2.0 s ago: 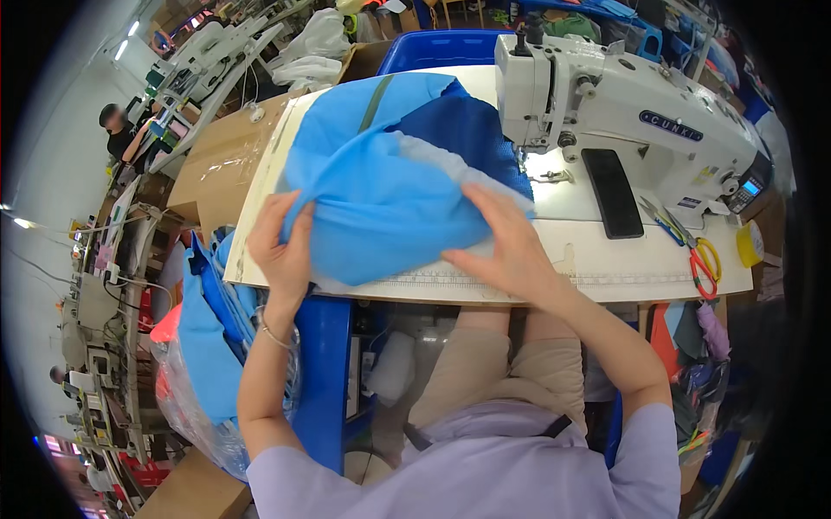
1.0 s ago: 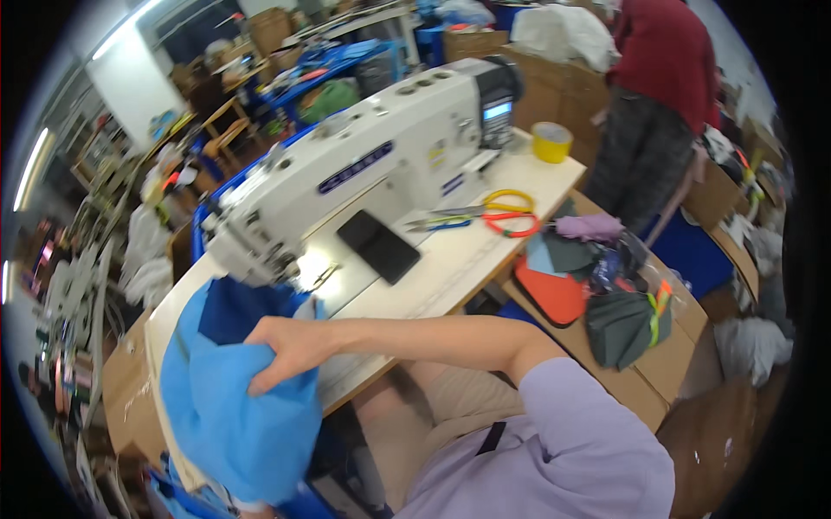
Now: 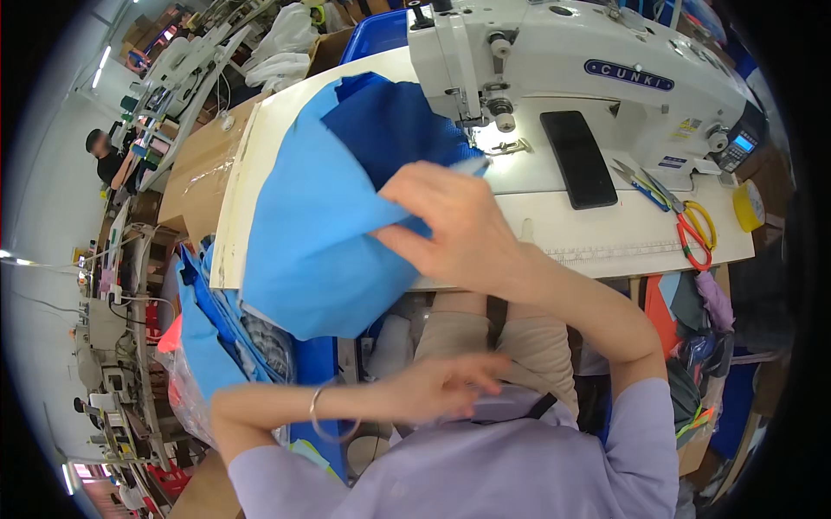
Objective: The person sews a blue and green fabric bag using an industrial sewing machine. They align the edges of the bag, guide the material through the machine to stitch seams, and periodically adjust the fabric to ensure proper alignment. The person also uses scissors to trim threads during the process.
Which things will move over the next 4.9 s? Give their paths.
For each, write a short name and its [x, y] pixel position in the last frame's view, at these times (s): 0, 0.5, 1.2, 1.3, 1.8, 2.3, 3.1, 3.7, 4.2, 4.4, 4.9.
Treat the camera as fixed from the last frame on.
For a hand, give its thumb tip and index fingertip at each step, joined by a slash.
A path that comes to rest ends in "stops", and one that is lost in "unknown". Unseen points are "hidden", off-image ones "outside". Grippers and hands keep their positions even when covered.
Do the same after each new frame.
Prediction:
blue and green fabric bag: [348, 201] [344, 194] [372, 187] [387, 179] [391, 188] [387, 186] [395, 197] [382, 181] stops
left hand: [463, 385]/[494, 368] [265, 258]/[275, 243] [430, 228]/[433, 214] [410, 209]/[409, 203] [381, 178]/[380, 177] [349, 136]/[344, 137] [429, 252]/[426, 246] [426, 209]/[457, 181] [452, 185]/[477, 177] [454, 183]/[468, 175] [460, 179]/[469, 170]
right hand: [383, 231]/[383, 211] [428, 329]/[420, 319] [462, 288]/[460, 265] [458, 281]/[456, 261] [465, 250]/[453, 224] [473, 282]/[474, 275] [492, 301]/[486, 290] [488, 302]/[483, 288] [489, 296]/[480, 282] [494, 251]/[487, 232] [487, 190]/[486, 179]

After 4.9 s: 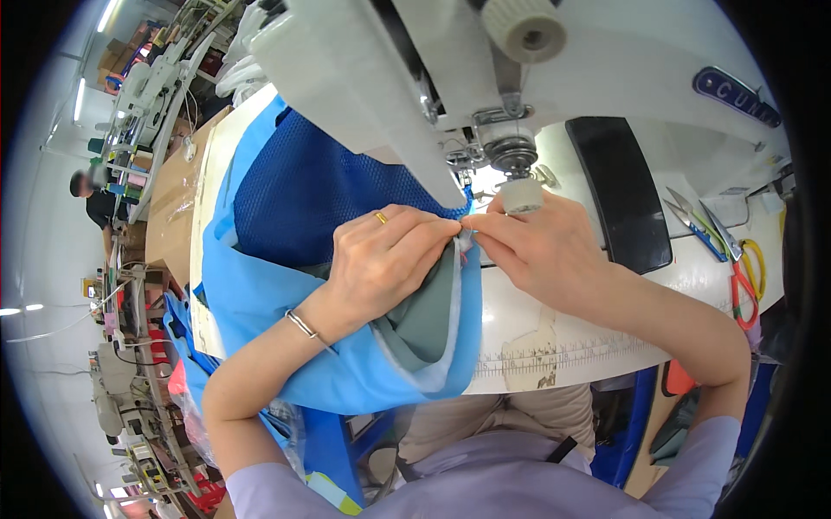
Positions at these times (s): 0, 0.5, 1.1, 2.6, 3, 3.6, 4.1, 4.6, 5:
blue and green fabric bag: [325, 253] [324, 252] [326, 246] [330, 243] [323, 222] [326, 221] [322, 222] stops
left hand: [445, 233]/[456, 223] [449, 221]/[433, 229] [447, 218]/[438, 226] [434, 277]/[466, 240] [429, 234]/[453, 208] [438, 241]/[469, 211] [432, 226]/[465, 198] [421, 229]/[452, 200] [418, 226]/[457, 194]
right hand: [487, 244]/[484, 230] [494, 259]/[476, 240] [478, 251]/[478, 236] [502, 259]/[493, 242] [504, 238]/[488, 215] [498, 278]/[486, 257] [491, 267]/[483, 245] stops

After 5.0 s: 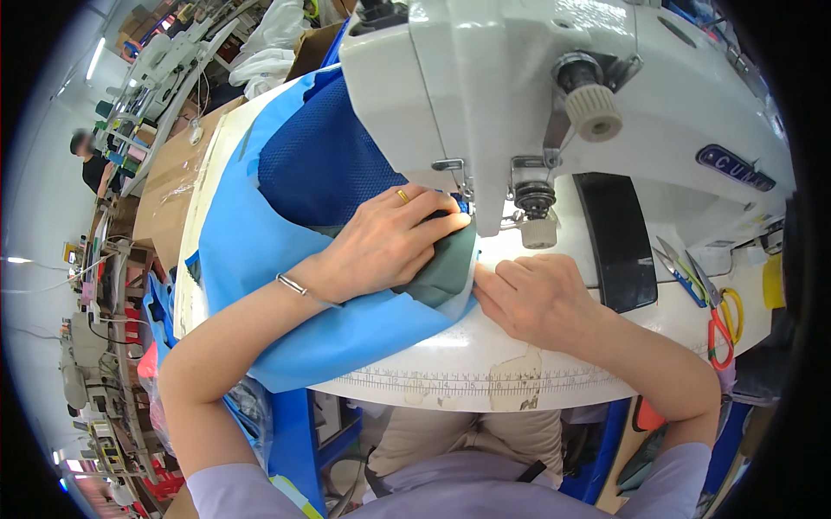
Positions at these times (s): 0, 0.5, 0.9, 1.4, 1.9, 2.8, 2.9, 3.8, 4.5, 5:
blue and green fabric bag: [327, 228] [324, 222] [322, 219] [319, 215] [326, 217] [324, 237] [269, 247] [351, 257] [349, 281] [363, 280]
left hand: [421, 246]/[464, 221] [422, 236]/[462, 215] [434, 228]/[465, 211] [427, 226]/[466, 216] [431, 239]/[477, 233] [200, 192]/[221, 196] [100, 214]/[118, 191] [389, 333]/[393, 280] [298, 342]/[313, 312] [277, 379]/[286, 361]
right hand: [488, 292]/[484, 273] [481, 289]/[482, 270] [485, 290]/[479, 271] [482, 287]/[481, 266] [487, 288]/[482, 266] [417, 264]/[412, 267] [404, 333]/[406, 307] [450, 410]/[469, 381] [409, 448]/[406, 436] [459, 459]/[469, 439]

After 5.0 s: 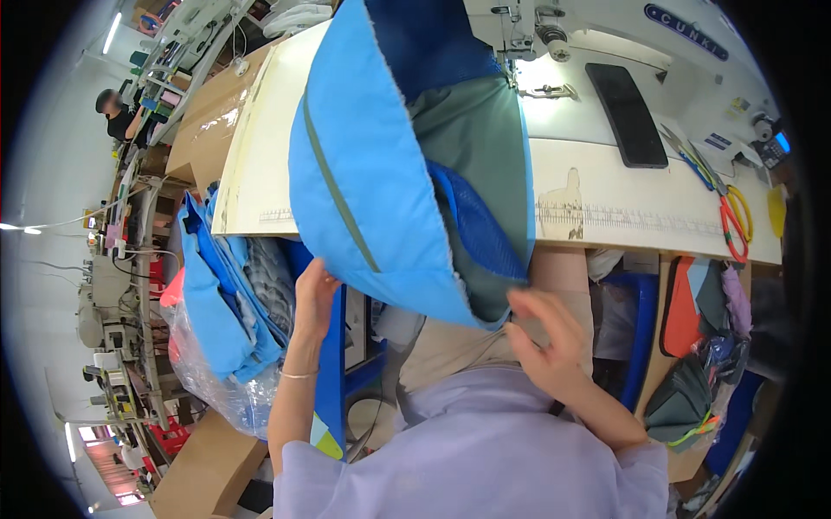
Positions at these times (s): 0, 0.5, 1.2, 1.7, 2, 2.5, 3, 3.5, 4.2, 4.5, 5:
blue and green fabric bag: [413, 169] [426, 231] [399, 217] [419, 199] [408, 174] [433, 149] [437, 154] [433, 158] [428, 151] [423, 158] [422, 162]
left hand: [320, 263]/[329, 251] [331, 272]/[347, 263] [241, 160]/[251, 135] [452, 74]/[426, 45] [454, 82]/[436, 59] [504, 174]/[491, 129] [489, 165]/[475, 159] [497, 177]/[502, 170] [493, 203]/[513, 194] [501, 231]/[488, 211] [494, 238]/[481, 226]
right hand: [510, 325]/[522, 292] [428, 455]/[425, 443] [426, 427]/[437, 419] [423, 390]/[424, 376] [491, 303]/[491, 275] [440, 331]/[453, 328] [467, 339]/[470, 352] [471, 344]/[493, 352] [482, 335]/[477, 343] stops

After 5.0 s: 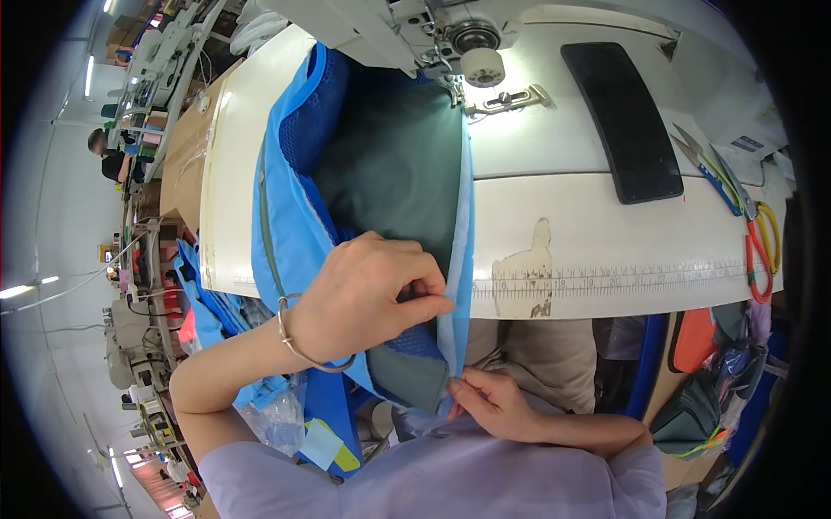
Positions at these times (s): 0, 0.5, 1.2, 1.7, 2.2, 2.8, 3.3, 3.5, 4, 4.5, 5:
blue and green fabric bag: [361, 218] [359, 216] [353, 199] [349, 192] [352, 190] [352, 181] [352, 180] [355, 176] [364, 184] [349, 170] [363, 191]
left hand: [442, 309]/[425, 298] [449, 306]/[442, 300] [434, 276]/[463, 237] [434, 272]/[468, 228] [462, 253]/[480, 196] [466, 221]/[476, 185] [441, 179]/[452, 154] [428, 223]/[443, 200] [427, 237]/[457, 204] [452, 226]/[465, 195] [330, 128]/[349, 124]
right hand: [447, 389]/[446, 398] [465, 384]/[461, 376] [479, 319]/[461, 278] [485, 321]/[467, 277] [489, 315]/[475, 273] [493, 293]/[481, 257] [482, 224]/[468, 193] [483, 243]/[463, 204] [488, 278]/[477, 238] [488, 253]/[472, 219] [487, 188]/[457, 156]

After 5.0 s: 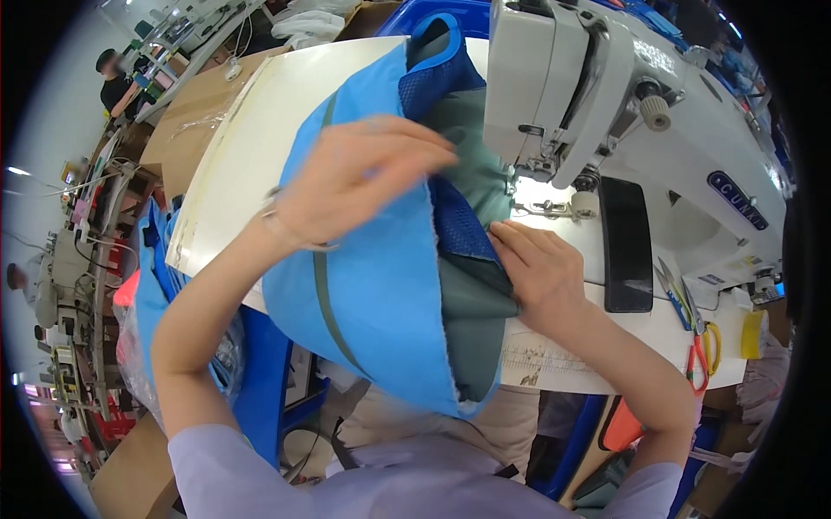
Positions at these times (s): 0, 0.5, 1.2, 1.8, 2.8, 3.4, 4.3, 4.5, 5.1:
blue and green fabric bag: [396, 234] [402, 236] [362, 298] [348, 269] [379, 272] [398, 311] [391, 283] [393, 288] [388, 275]
left hand: [423, 171]/[428, 172] [270, 278]/[271, 299] [324, 401]/[335, 399] [174, 166]/[192, 147] [404, 449]/[398, 423] [426, 396]/[475, 332] [385, 314]/[408, 293] [402, 332]/[421, 312] [427, 363]/[453, 340]
right hand: [506, 268]/[495, 235] [544, 327]/[535, 310] [360, 507]/[372, 491] [358, 454]/[368, 445] [373, 458]/[381, 449] outside/[364, 515] [406, 389]/[406, 401] [387, 430]/[399, 433] [393, 424]/[406, 427]

